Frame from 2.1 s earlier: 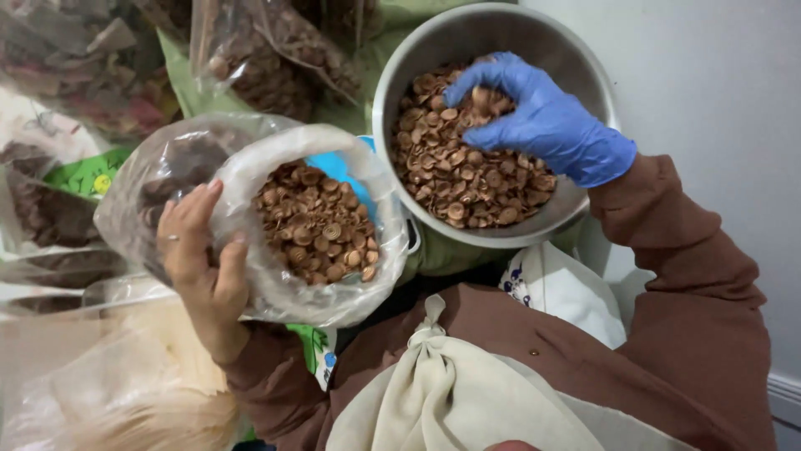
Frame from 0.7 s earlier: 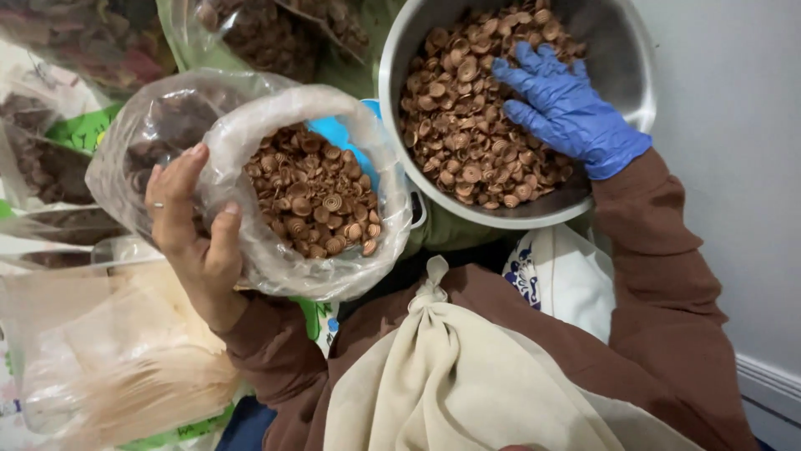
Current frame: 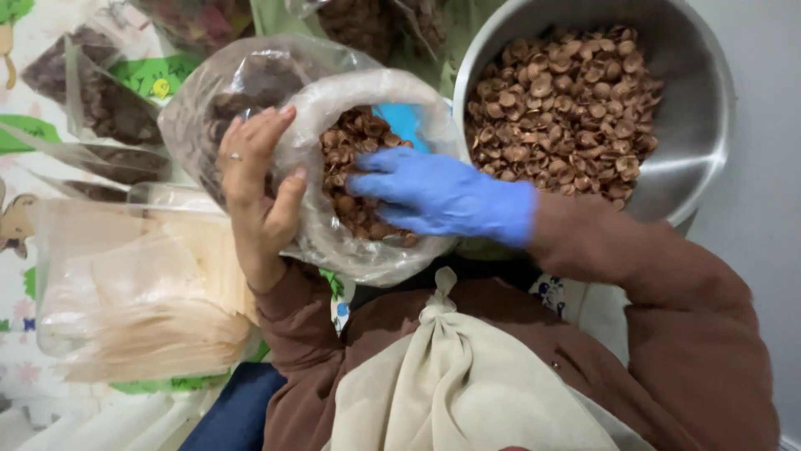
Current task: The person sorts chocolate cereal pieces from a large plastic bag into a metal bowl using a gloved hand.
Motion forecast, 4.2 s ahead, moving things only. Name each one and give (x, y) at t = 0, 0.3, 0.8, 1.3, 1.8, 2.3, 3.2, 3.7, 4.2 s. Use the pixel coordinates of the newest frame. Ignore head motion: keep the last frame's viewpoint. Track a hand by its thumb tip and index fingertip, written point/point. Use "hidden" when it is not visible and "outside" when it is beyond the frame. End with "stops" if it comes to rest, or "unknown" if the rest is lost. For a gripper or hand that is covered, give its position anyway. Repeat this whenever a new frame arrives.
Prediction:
handful of chocolate cereal: hidden hidden hidden hidden (360, 165) (470, 134) hidden hidden hidden
right hand: (377, 214)/(346, 185) (358, 208)/(333, 180) (387, 246)/(331, 171) (383, 216)/(334, 157) (355, 200)/(334, 164) (453, 170)/(442, 131) (374, 230)/(367, 155) (390, 222)/(329, 167) (352, 181)/(344, 145)

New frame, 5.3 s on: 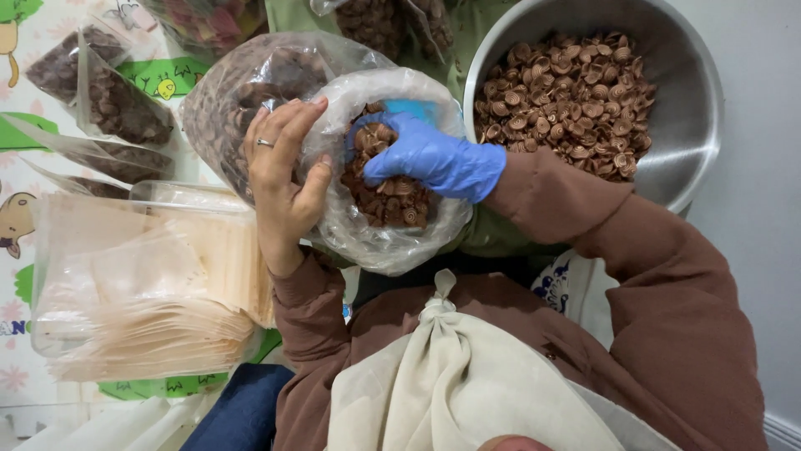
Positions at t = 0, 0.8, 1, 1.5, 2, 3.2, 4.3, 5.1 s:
large clear plastic bag of cereal: (325, 150) (340, 141) (339, 143) (327, 148) stops
handful of chocolate cereal: (373, 142) (590, 95) hidden hidden hidden hidden hidden hidden
right hand: (351, 183)/(362, 117) (579, 116)/(576, 56) (553, 118)/(542, 79) (393, 204)/(402, 193) (383, 221)/(380, 168) (436, 176)/(421, 142) (339, 146)/(342, 132) (334, 187)/(352, 161)

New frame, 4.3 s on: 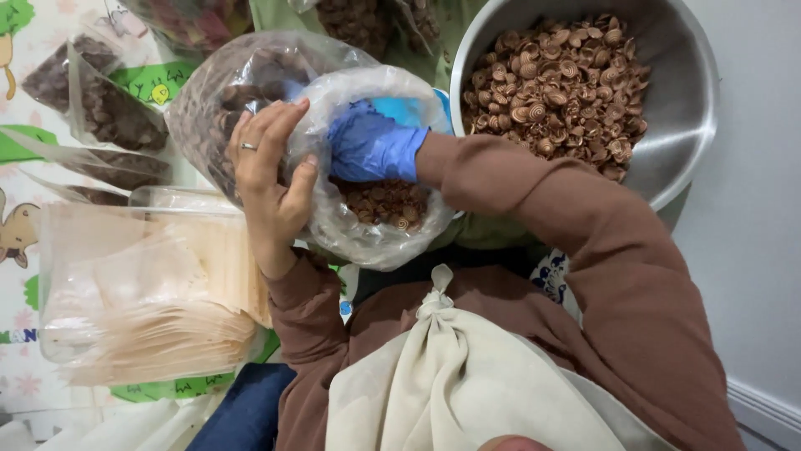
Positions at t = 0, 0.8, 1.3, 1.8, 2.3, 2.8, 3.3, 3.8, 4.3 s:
handful of chocolate cereal: hidden hidden hidden hidden hidden (345, 136) (378, 131) (547, 88) hidden
left hand: (312, 156)/(303, 107) (314, 159)/(305, 110) (316, 160)/(307, 112) (317, 160)/(310, 112) (312, 160)/(306, 113) (297, 147)/(298, 108) (298, 151)/(286, 114) (298, 152)/(284, 113) (329, 177)/(290, 101)
right hand: (326, 145)/(329, 130) (322, 186)/(339, 159) (373, 192)/(350, 159) (355, 223)/(327, 163) (363, 216)/(336, 165) (333, 165)/(326, 134) (366, 167)/(352, 133) (529, 118)/(528, 67) (357, 176)/(331, 157)

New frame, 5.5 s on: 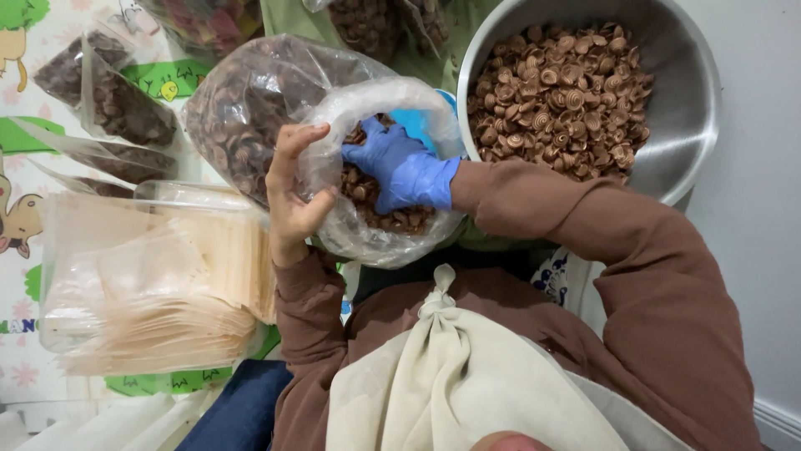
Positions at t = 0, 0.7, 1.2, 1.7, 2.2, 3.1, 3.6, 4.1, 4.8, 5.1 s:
large clear plastic bag of cereal: (324, 149) (326, 145) (335, 140) (335, 135) (329, 142) (330, 141) (332, 146) stops
handful of chocolate cereal: hidden (450, 120) (569, 79) hidden hidden hidden hidden hidden hidden hidden
handful of chocolate cereal: hidden hidden hidden hidden hidden hidden (372, 171) (399, 163) hidden hidden
right hand: (380, 210)/(333, 153) (429, 157)/(412, 122) (562, 95)/(564, 40) (558, 105)/(559, 65) (370, 222)/(365, 147) (370, 218)/(334, 156) (365, 194)/(357, 154) (393, 181)/(387, 145) (463, 143)/(466, 127) (351, 215)/(332, 150)

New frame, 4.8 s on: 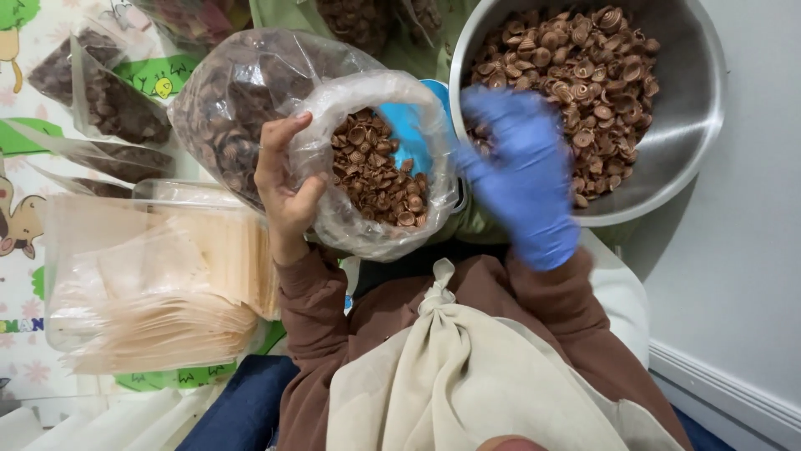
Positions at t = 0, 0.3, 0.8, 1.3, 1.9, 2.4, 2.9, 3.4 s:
large clear plastic bag of cereal: (313, 142) (317, 140) (315, 141) (321, 143) (317, 154) (307, 168) (309, 169) (299, 174)
handful of chocolate cereal: hidden hidden hidden hidden (364, 155) (505, 117) hidden hidden
left hand: (317, 177)/(306, 120) (329, 171)/(307, 113) (328, 172)/(304, 114) (331, 165)/(310, 111) (329, 172)/(310, 115) (321, 180)/(304, 123) (319, 178)/(302, 123) (303, 189)/(290, 135)
right hand: (453, 133)/(456, 116) (343, 208)/(323, 142) (371, 204)/(349, 135) (355, 211)/(320, 141) (350, 170)/(354, 148) (473, 124)/(471, 88) (447, 148)/(450, 116) (331, 143)/(322, 121)

